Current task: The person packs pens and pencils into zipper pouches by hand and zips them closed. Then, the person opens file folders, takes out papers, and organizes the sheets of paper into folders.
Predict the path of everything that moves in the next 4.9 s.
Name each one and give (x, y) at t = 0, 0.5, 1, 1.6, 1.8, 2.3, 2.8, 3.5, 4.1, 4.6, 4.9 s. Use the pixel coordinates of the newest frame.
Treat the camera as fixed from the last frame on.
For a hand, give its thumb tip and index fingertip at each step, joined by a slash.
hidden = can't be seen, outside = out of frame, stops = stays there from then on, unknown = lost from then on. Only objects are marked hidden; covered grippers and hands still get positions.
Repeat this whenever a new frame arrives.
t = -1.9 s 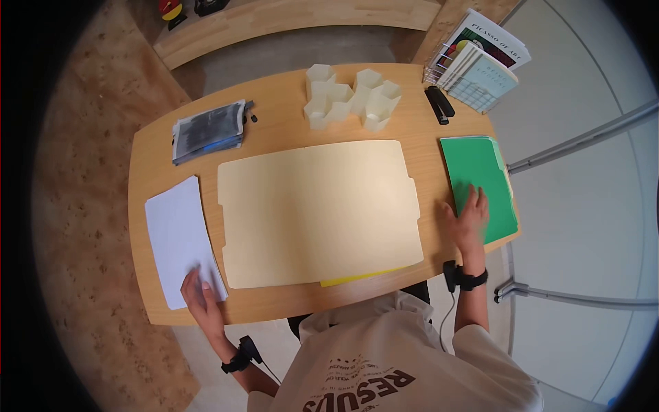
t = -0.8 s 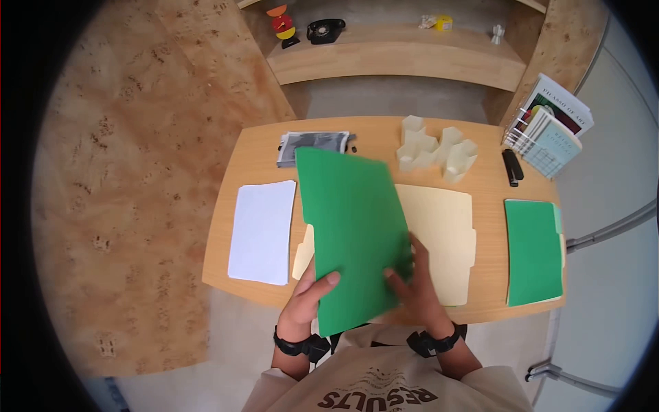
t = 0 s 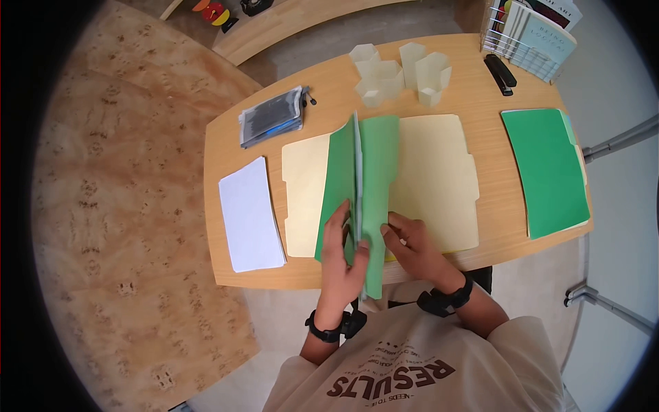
green file folder with papers: (360, 201) (356, 204) (352, 202) (351, 203) (350, 203) (353, 195) (509, 162) (554, 168) (549, 169) (542, 165) (538, 169)
left hand: (361, 240)/(344, 203) (337, 237)/(344, 221) (366, 244)/(355, 216) (360, 247)/(355, 220) (361, 248)/(355, 220) (369, 250)/(364, 219) (359, 245)/(365, 233) (367, 245)/(374, 236) (370, 243)/(376, 235) (295, 248)/(295, 236) (293, 239)/(281, 219)
right hand: (384, 229)/(383, 235) (387, 228)/(392, 232) (383, 230)/(384, 224) (376, 239)/(373, 223) (378, 237)/(375, 222) (376, 234)/(379, 215) (558, 177)/(560, 163) (584, 170)/(583, 159) (507, 132)/(513, 110) (491, 122)/(493, 110) (430, 207)/(424, 184)

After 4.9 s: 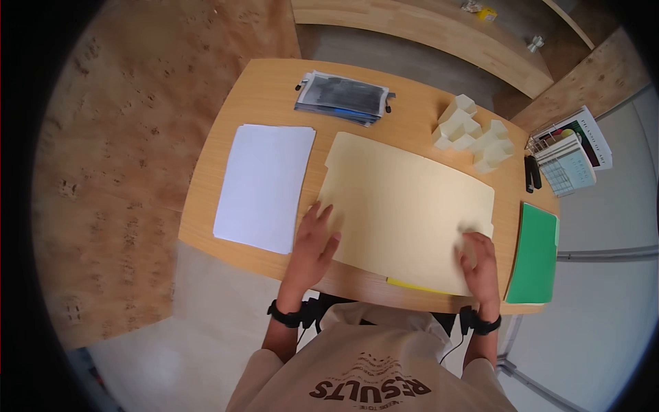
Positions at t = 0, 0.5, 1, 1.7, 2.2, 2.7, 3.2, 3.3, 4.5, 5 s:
white sheet of paper: (265, 187) (265, 187) (264, 185) (408, 215) (452, 231) stops
left hand: (335, 236)/(331, 209) (319, 260)/(319, 238) (281, 234)/(265, 211) (341, 262)/(341, 241) (292, 228)/(279, 205) (290, 228)/(281, 205) (292, 228)/(282, 206) (292, 227)/(282, 206) (284, 222)/(282, 206) (285, 222)/(281, 206)
right hand: (465, 255)/(469, 236) (440, 271)/(448, 249) (395, 272)/(391, 263) (433, 250)/(439, 245) (480, 258)/(483, 259) stops

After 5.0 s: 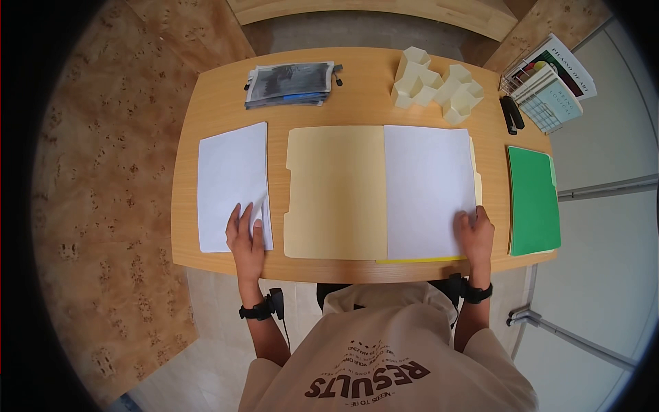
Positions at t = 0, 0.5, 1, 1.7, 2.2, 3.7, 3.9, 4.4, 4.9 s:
green file folder with papers: (533, 200) (533, 200) (533, 200) (533, 200) (534, 199) (308, 196) (325, 204) stops
right hand: (464, 212)/(472, 216) (466, 213)/(473, 216) (465, 214)/(473, 216) (466, 213)/(474, 211) (522, 214)/(538, 209) (352, 242)/(336, 220) (366, 245)/(347, 240) (361, 256)/(355, 221) (360, 260)/(353, 222)

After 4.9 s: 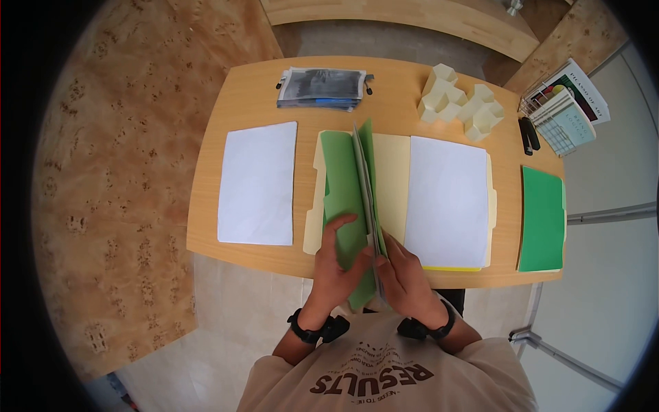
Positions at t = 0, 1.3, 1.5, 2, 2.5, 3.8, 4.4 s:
green file folder with papers: (352, 208) (486, 210) (559, 224) (543, 221) stops
left hand: (363, 251)/(353, 217) (358, 248)/(368, 234) (361, 243)/(370, 232) (385, 249)/(392, 237) (414, 244)/(420, 235) (407, 238)/(411, 226) (311, 226)/(299, 206)
right hand: (382, 259)/(379, 223) (534, 240)/(538, 229) (575, 243)/(579, 238) (565, 233)/(569, 223) (530, 183)/(540, 167) (523, 178)/(529, 163) (460, 251)/(465, 219)

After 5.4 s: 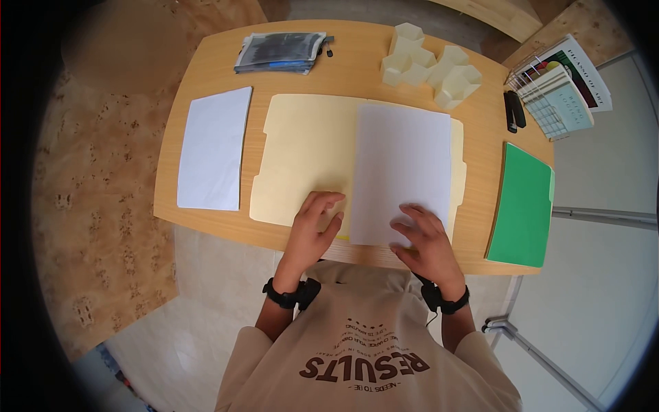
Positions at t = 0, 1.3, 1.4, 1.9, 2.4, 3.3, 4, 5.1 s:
green file folder with papers: (523, 206) (523, 206) (523, 206) (523, 206) (523, 206) (523, 206) (524, 207) (390, 162)
left hand: (340, 215)/(342, 197) (353, 228)/(355, 193) (352, 228)/(354, 195) (352, 231)/(352, 200) (351, 228)/(350, 198) (232, 177)/(210, 154) (348, 256)/(356, 245) (336, 233)/(361, 164)
right hand: (402, 244)/(399, 227) (397, 249)/(400, 227) (395, 249)/(399, 228) (422, 239)/(431, 227) (460, 228)/(463, 227) (463, 225)/(463, 220) (495, 226)/(525, 221) (426, 232)/(450, 184)

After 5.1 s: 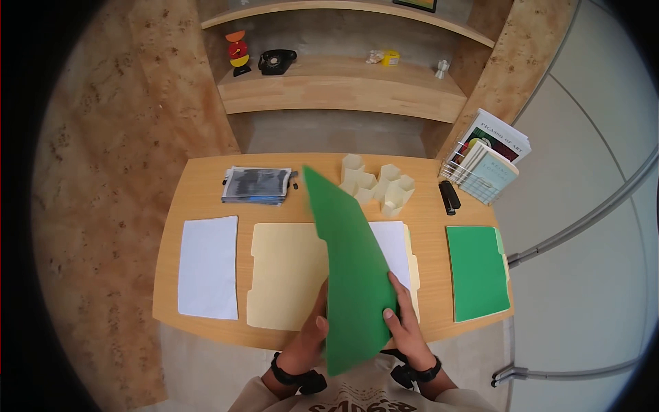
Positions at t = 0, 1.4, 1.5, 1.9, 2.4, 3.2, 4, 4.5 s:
green file folder with papers: (352, 270) (358, 269) (353, 270) (352, 269) (352, 271) (351, 271) (354, 274) (370, 264)
left hand: (324, 311)/(332, 275) (364, 317)/(346, 279) (359, 317)/(344, 282) (371, 313)/(363, 285) (375, 311)/(362, 285) (374, 310)/(363, 284) (360, 309)/(357, 299) (371, 319)/(368, 286)
right hand: (384, 309)/(396, 275) (389, 312)/(368, 309) (388, 312)/(368, 309) (384, 304)/(366, 305) (379, 307)/(359, 303) (381, 307)/(362, 303) (383, 306)/(358, 303) (386, 300)/(362, 293)

